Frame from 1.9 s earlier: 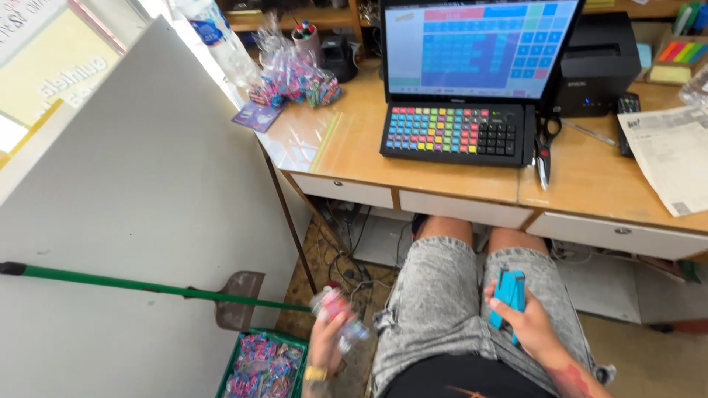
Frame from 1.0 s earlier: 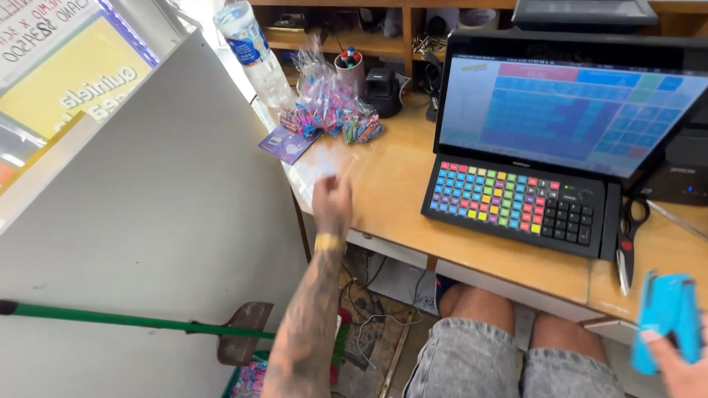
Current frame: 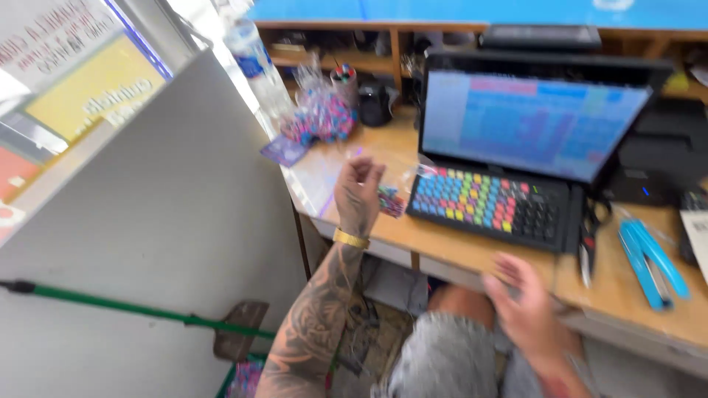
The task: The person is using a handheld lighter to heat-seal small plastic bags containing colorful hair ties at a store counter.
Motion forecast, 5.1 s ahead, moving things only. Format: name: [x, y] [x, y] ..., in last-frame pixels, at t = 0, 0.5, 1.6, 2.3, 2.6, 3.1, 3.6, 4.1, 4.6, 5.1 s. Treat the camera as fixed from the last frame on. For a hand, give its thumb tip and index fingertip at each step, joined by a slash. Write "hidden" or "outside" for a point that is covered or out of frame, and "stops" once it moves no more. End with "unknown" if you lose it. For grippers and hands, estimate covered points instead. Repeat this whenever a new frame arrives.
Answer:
small clear bag of green, blue and red hair ties: [389, 199] [462, 371] [447, 392] [460, 389] [449, 384] [440, 380] [439, 385] [439, 387] [446, 390] outside
left hand: [381, 166]/[372, 162] [442, 349]/[443, 346] [417, 377]/[420, 370] [444, 379]/[442, 372] [435, 371]/[431, 371] [410, 370]/[414, 371] [403, 376]/[399, 374] [418, 384]/[420, 382] [417, 387]/[416, 386] [420, 395]/[418, 387]
right hand: [490, 279]/[499, 257] [491, 359]/[496, 340] [499, 389]/[496, 380] [486, 385]/[498, 353] [465, 364]/[463, 356] [474, 378]/[470, 361] [476, 368]/[488, 365] [466, 382]/[459, 374] outside/[476, 392] outside/[497, 396]

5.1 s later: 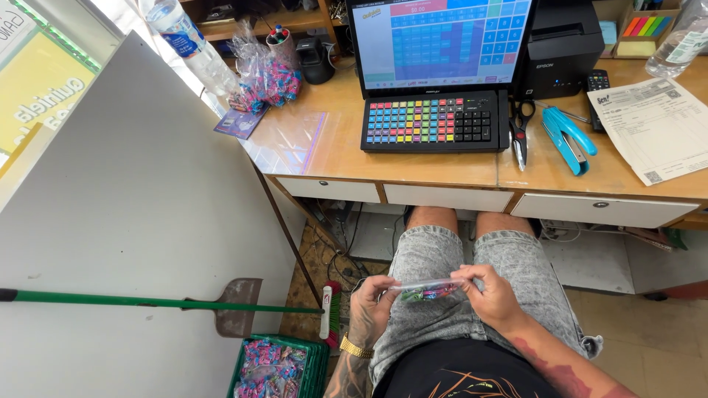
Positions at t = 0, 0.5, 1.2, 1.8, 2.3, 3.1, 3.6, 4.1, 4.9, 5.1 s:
small clear bag of green, blue and red hair ties: [427, 291] [427, 291] [438, 297] [453, 290] [451, 292] [449, 291] [449, 291] [449, 293] [420, 301] [432, 302]
left hand: [398, 288]/[394, 282] [393, 283]/[393, 283] [428, 296]/[424, 294] [466, 295]/[443, 281] [458, 301]/[430, 293] [456, 303]/[432, 293] [456, 302]/[431, 295] [455, 300]/[432, 296] [388, 290]/[383, 290] [434, 305]/[424, 267]
right hand: [459, 285]/[463, 276] [459, 279]/[450, 270] [457, 295]/[451, 289] [468, 299]/[460, 297] [461, 295]/[448, 285] [463, 294]/[445, 283] [460, 294]/[444, 284] [462, 294]/[450, 295] [450, 297]/[446, 299] [460, 297]/[446, 297]

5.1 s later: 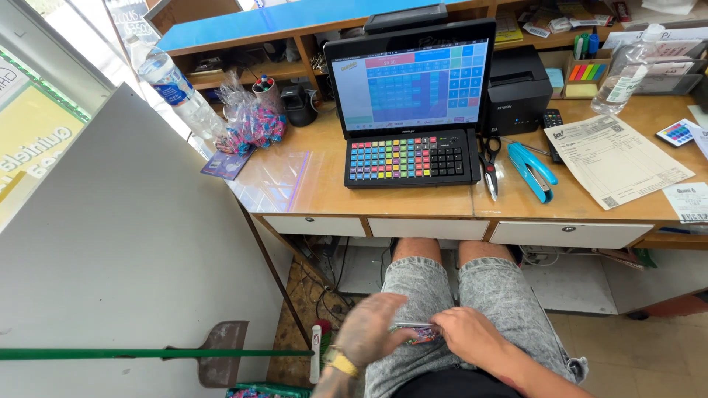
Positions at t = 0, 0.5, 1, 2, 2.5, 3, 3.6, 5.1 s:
turquoise stapler: [532, 171] [532, 171] [525, 162] [434, 331] [438, 330] [437, 330] [438, 322] [455, 295]
left hand: [420, 335]/[408, 298] [421, 327]/[412, 336] [417, 326]/[406, 337] [411, 329]/[409, 330] [414, 324]/[413, 326] [414, 327]/[410, 331] [418, 324]/[411, 331] [417, 313]/[410, 324]
right hand: [445, 326]/[432, 327] [437, 304]/[433, 278] [528, 176]/[540, 167] [435, 332]/[422, 314] [448, 332]/[425, 316] [443, 332]/[422, 321] [442, 334]/[425, 311] [470, 308]/[454, 280]

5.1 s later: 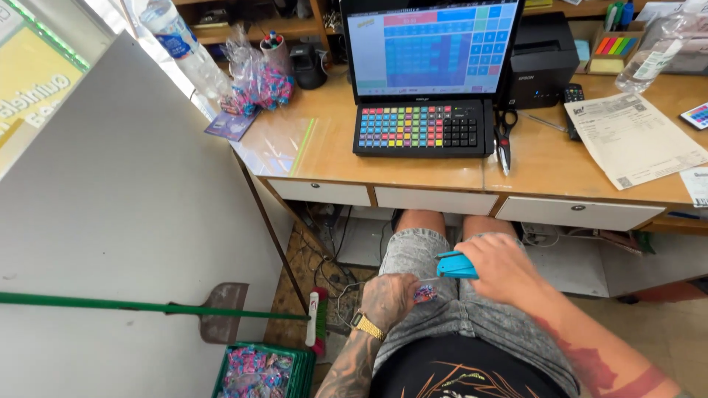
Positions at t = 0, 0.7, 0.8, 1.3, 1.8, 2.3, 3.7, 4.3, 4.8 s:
turquoise stapler: [457, 266] [447, 285] [446, 287] [448, 294] [453, 285] [446, 283] [414, 280] [464, 274] [468, 272]
small clear bag of green, blue and red hair ties: [424, 292] [422, 293] [421, 293] [424, 297] [426, 294] [409, 296] [396, 300] [425, 288] [316, 322]
left hand: [418, 282]/[410, 292] [418, 282]/[418, 287] [419, 284]/[418, 287] [422, 287]/[419, 288] [421, 287]/[418, 286] [387, 289]/[388, 283] [389, 289]/[391, 285] [426, 306]/[413, 271] [322, 318]/[323, 321]
right hand: [471, 279]/[458, 251] [462, 295]/[450, 269] [458, 298]/[450, 271] [461, 291]/[450, 281] [443, 297]/[439, 269] [443, 291]/[434, 272] [433, 286]/[414, 269] [452, 270]/[451, 257] [461, 266]/[456, 259]

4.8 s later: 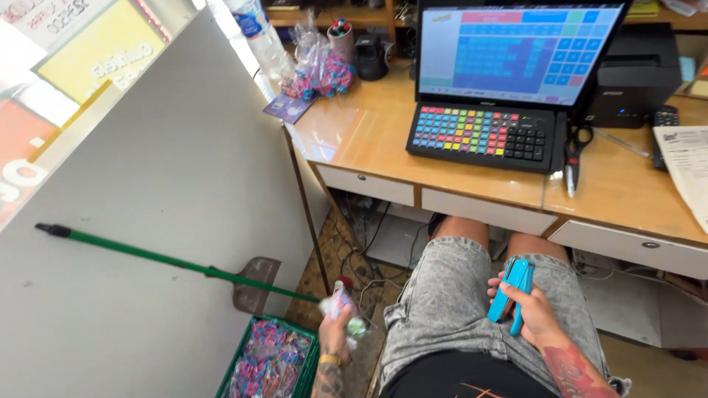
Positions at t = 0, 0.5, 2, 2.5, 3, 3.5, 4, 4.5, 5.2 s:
turquoise stapler: [512, 293] [510, 292] [641, 175] stops
small clear bag of pink and blue hair ties: [330, 75] [330, 75] [340, 48] [467, 297] [460, 299] [462, 299] [442, 295] [447, 289] [451, 293]
left hand: [351, 310]/[351, 313] [298, 322]/[298, 332] [321, 27]/[331, 34] [434, 251]/[443, 253] [444, 282]/[435, 264] [439, 284]/[433, 272] [435, 284]/[438, 280] [421, 276]/[422, 270] [420, 282]/[414, 271]
right hand: [503, 285]/[498, 277] [501, 289]/[498, 279] [539, 173]/[556, 150] [472, 275]/[476, 260] [485, 299]/[490, 284] [499, 296]/[500, 288] [476, 305]/[490, 261] [474, 271]/[469, 268] [485, 280]/[482, 271]

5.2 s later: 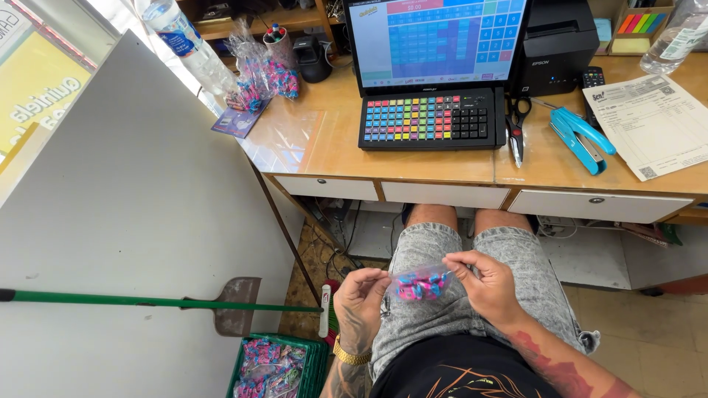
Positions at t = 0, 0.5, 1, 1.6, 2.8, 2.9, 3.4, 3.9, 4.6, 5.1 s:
small clear bag of pink and blue hair ties: [420, 285] [422, 290] [422, 289] [420, 286] [412, 283] [413, 282] [413, 281] [414, 280] [423, 289] [434, 292]
left hand: [388, 280]/[380, 272] [388, 283]/[378, 270] [403, 278]/[401, 274] [408, 288]/[399, 267] [376, 270]/[372, 267] [381, 273]/[377, 269] [394, 283]/[389, 265] [393, 282]/[388, 273] [391, 276]/[384, 271] [426, 289]/[420, 285]
right hand: [450, 267]/[446, 259] [451, 268]/[446, 262] [445, 281]/[444, 264] [444, 270]/[438, 260] [442, 253]/[451, 251] [438, 262]/[446, 258] [440, 274]/[432, 253] [448, 275]/[444, 262] [448, 276]/[440, 266] [451, 282]/[442, 281]

